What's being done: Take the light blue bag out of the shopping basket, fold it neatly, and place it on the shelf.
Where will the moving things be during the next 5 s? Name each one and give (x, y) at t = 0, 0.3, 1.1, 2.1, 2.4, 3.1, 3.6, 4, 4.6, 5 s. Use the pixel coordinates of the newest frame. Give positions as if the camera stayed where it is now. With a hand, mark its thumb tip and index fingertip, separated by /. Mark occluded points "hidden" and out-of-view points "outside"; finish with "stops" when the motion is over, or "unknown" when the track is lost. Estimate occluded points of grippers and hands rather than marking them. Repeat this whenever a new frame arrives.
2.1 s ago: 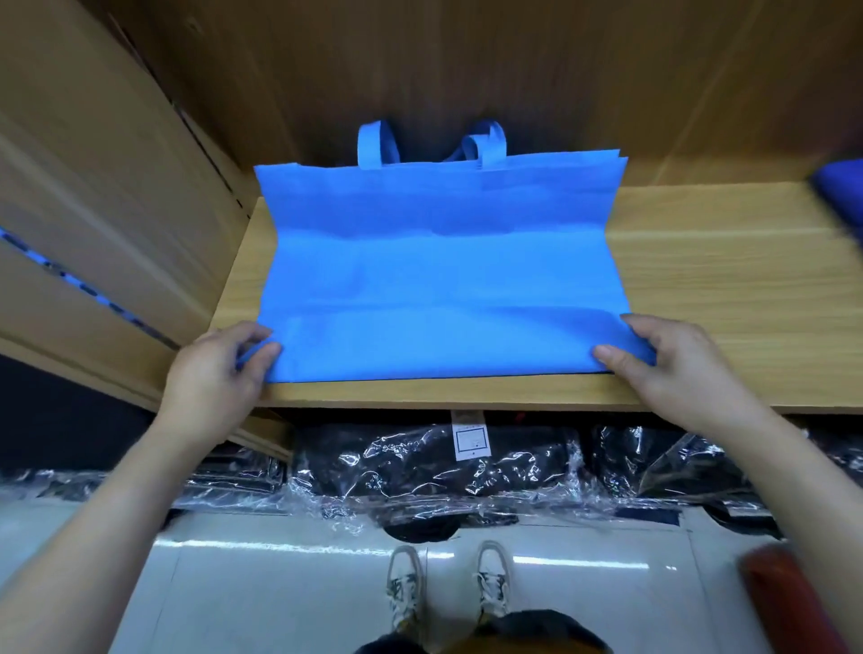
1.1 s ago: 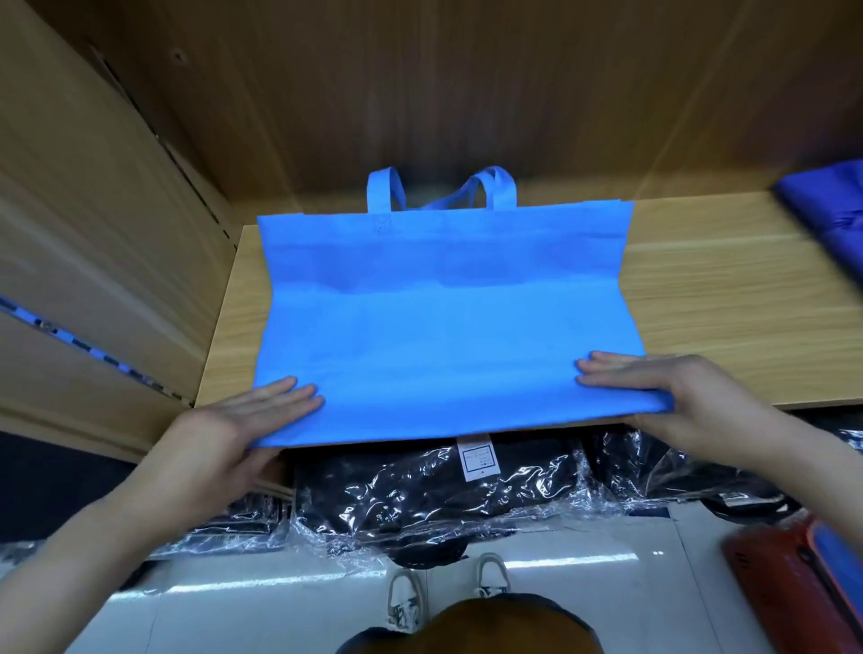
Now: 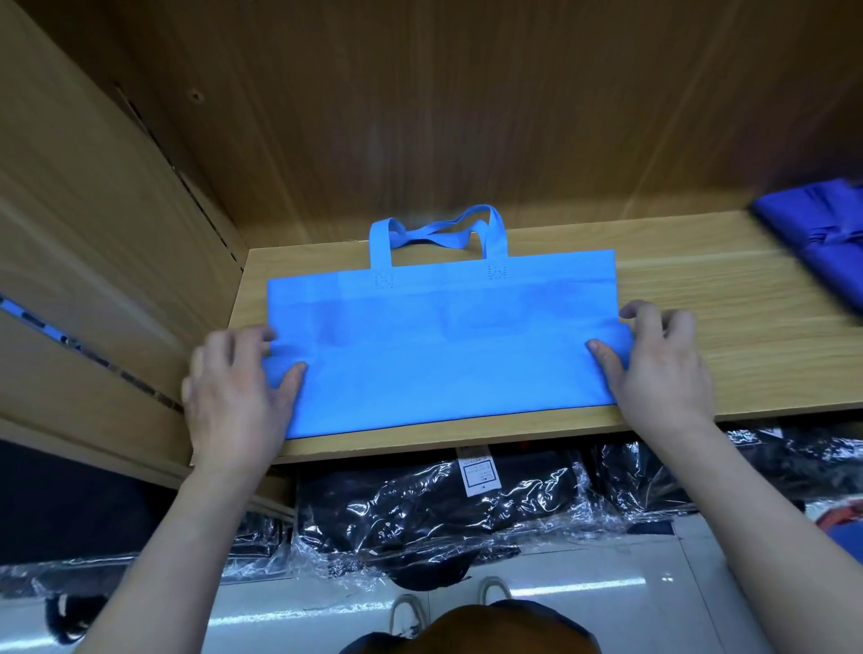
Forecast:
light blue tote bag: (448, 344) (438, 345) (443, 369) (446, 382) (430, 365) (413, 359) (433, 381) (423, 374) (441, 395) (434, 404)
left hand: (293, 363)/(274, 349) (350, 463)/(342, 377) (275, 380)/(270, 381) (338, 483)/(335, 389) (272, 556)/(317, 436) (405, 421)/(398, 387) (426, 436)/(402, 385) (404, 474)/(421, 414) (371, 472)/(443, 411) (371, 482)/(431, 429)
right hand: (599, 342)/(631, 316) (575, 362)/(576, 347) (613, 352)/(612, 355) (564, 334)/(597, 314) (479, 365)/(468, 278) (439, 405)/(469, 450) (446, 367)/(461, 365) (440, 367)/(466, 314) (426, 359)/(446, 296) (419, 367)/(430, 310)

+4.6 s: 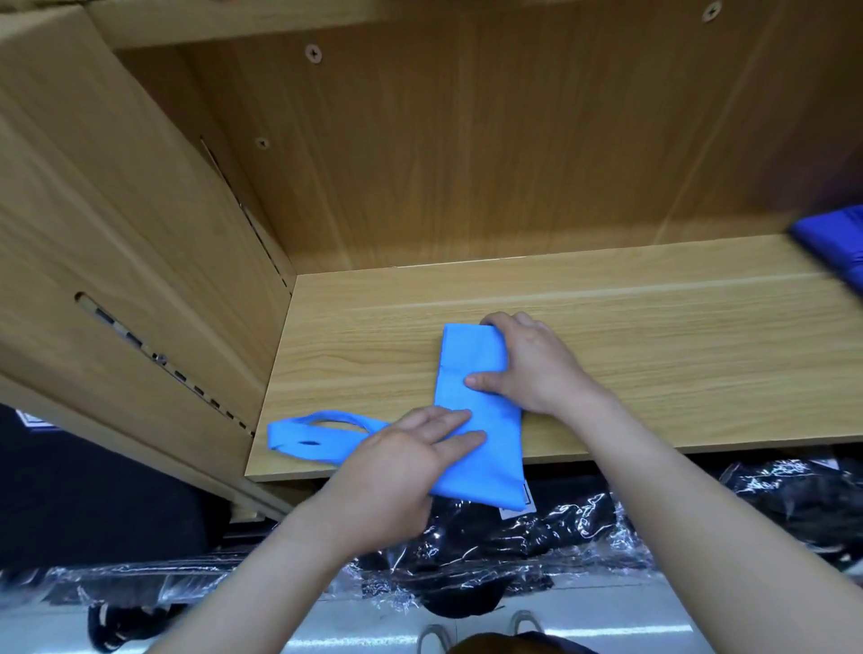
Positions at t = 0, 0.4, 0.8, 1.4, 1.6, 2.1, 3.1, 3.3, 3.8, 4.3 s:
light blue tote bag: (479, 414) (471, 423) (469, 400) (469, 388) (489, 385) (494, 370) (502, 386) (539, 337) (583, 330) (568, 346)
left hand: (412, 486)/(481, 429) (411, 497)/(469, 446) (454, 391)/(429, 380) (464, 395)/(438, 354) (511, 396)/(478, 358) (482, 387)/(497, 365) (512, 386)/(480, 353) (482, 436)/(478, 403) (400, 378)/(374, 354) (371, 377)/(375, 363)
right hand: (464, 378)/(481, 319) (457, 386)/(466, 332) (479, 349)/(459, 359) (471, 344)/(463, 334) (516, 309)/(500, 333) (499, 325)/(489, 336) (481, 372)/(496, 365) (544, 317)/(540, 313) (601, 303)/(581, 306) (580, 318)/(571, 322)

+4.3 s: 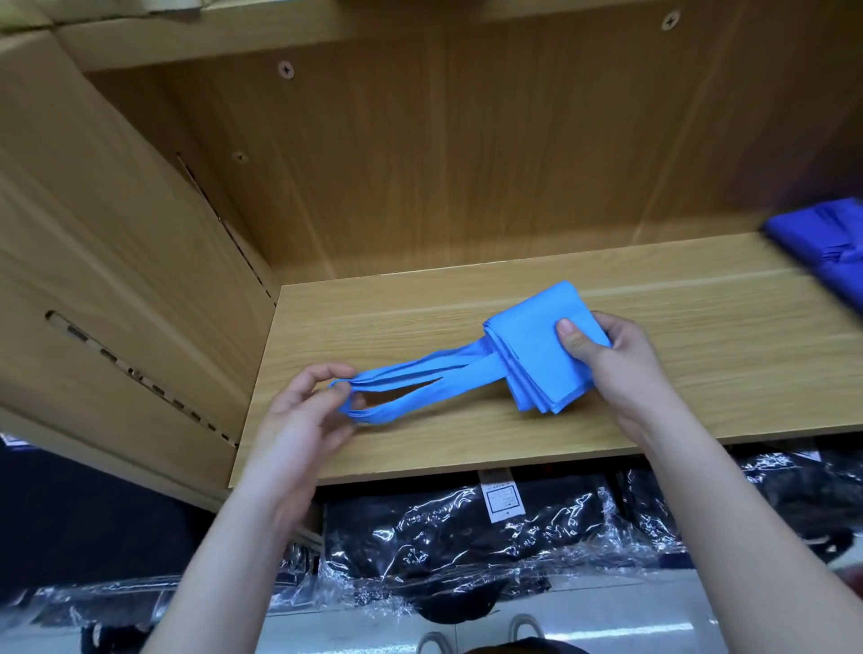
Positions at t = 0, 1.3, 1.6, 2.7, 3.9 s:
light blue tote bag: (543, 348) (526, 363) (515, 383) (546, 355) (488, 391)
left hand: (352, 385)/(354, 371) (429, 359)/(424, 319) (458, 371)/(460, 375) (386, 420)/(421, 381) (427, 395)/(378, 326)
right hand: (557, 321)/(548, 324) (530, 339)/(533, 344) (505, 376)/(505, 356) (544, 338)/(540, 337) (477, 380)/(472, 353)

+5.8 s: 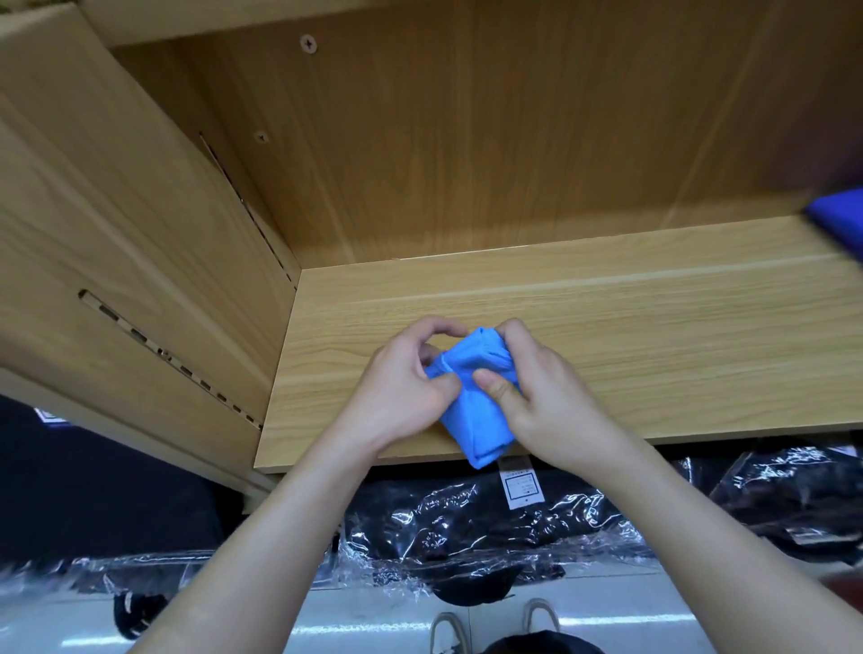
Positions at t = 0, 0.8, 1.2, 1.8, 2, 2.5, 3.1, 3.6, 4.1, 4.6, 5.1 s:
light blue tote bag: (476, 395) (522, 346) (514, 364) (506, 410) (538, 409) (558, 368) (520, 380) (520, 381) (517, 376) (517, 358) (480, 366)
left hand: (452, 379)/(471, 337) (488, 385)/(482, 385) (491, 383)/(485, 331) (489, 408)/(524, 328) (511, 381)/(514, 331) (525, 341)/(528, 316) (519, 375)/(507, 326) (516, 406)/(498, 350) (497, 427)/(494, 364) (498, 408)/(491, 364) (468, 376)/(454, 328)
right hand: (474, 369)/(493, 362) (541, 330)/(550, 336) (520, 341)/(528, 344) (478, 437)/(480, 353) (524, 413)/(496, 377) (536, 361)/(492, 354) (511, 374)/(531, 356) (512, 372)/(522, 349) (508, 382)/(534, 357) (506, 384)/(529, 340) (501, 361)/(527, 311)

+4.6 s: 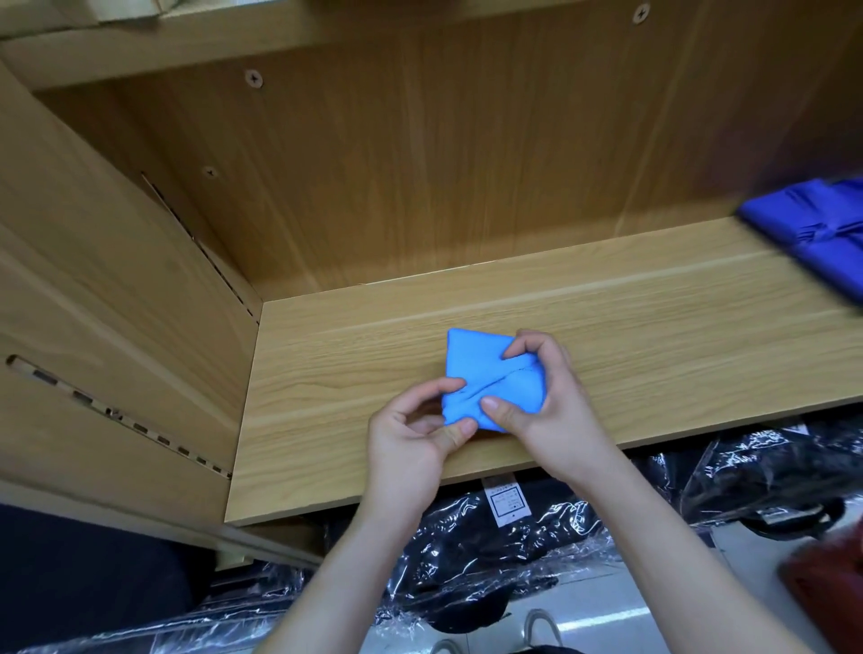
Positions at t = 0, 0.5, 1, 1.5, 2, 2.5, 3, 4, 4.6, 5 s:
light blue tote bag: (492, 380) (462, 390) (527, 440) (708, 368) (724, 302) (691, 241) (675, 235) (701, 243) stops
left hand: (478, 430)/(466, 387) (445, 403)/(427, 354) (513, 458)/(530, 400) (656, 417)/(693, 366) (698, 309)/(658, 280) (670, 263)/(654, 233) (684, 263)/(669, 229) outside outside outside
right hand: (484, 405)/(502, 359) (477, 384)/(497, 331) (536, 446)/(520, 377) (723, 404)/(745, 351) (750, 325)/(770, 294) (722, 251)/(711, 248) (714, 245)/(703, 230) outside outside outside

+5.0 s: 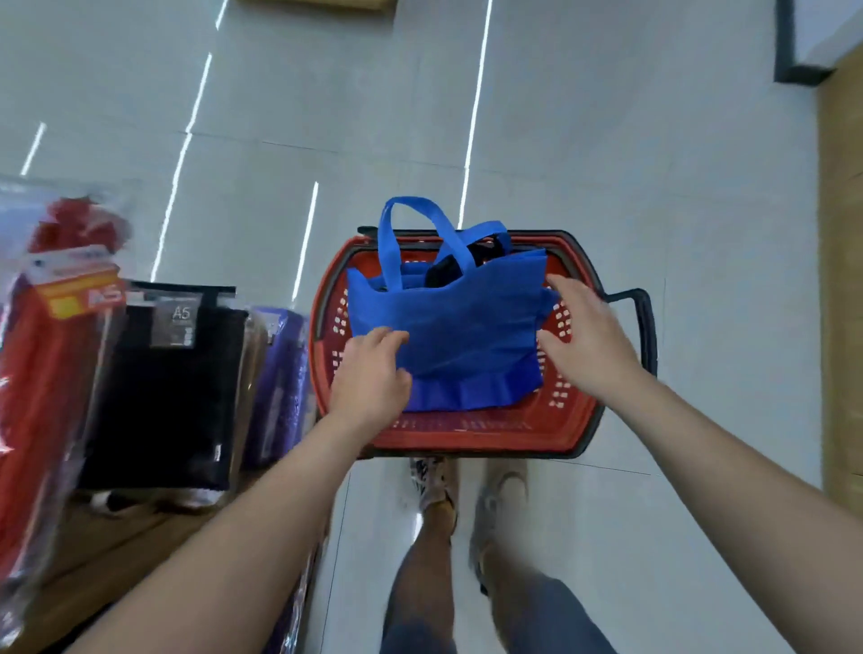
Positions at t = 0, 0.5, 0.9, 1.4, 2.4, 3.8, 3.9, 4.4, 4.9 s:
light blue tote bag: (452, 321) (451, 320) (481, 330) (413, 139) (566, 68) hidden hidden hidden hidden
left hand: (395, 370)/(401, 334) (440, 305)/(429, 264) (467, 275)/(472, 272) outside (460, 35)/outside unknown
right hand: (541, 333)/(550, 277) (518, 281)/(522, 286) (532, 211)/(522, 201) (606, 172)/outside unknown

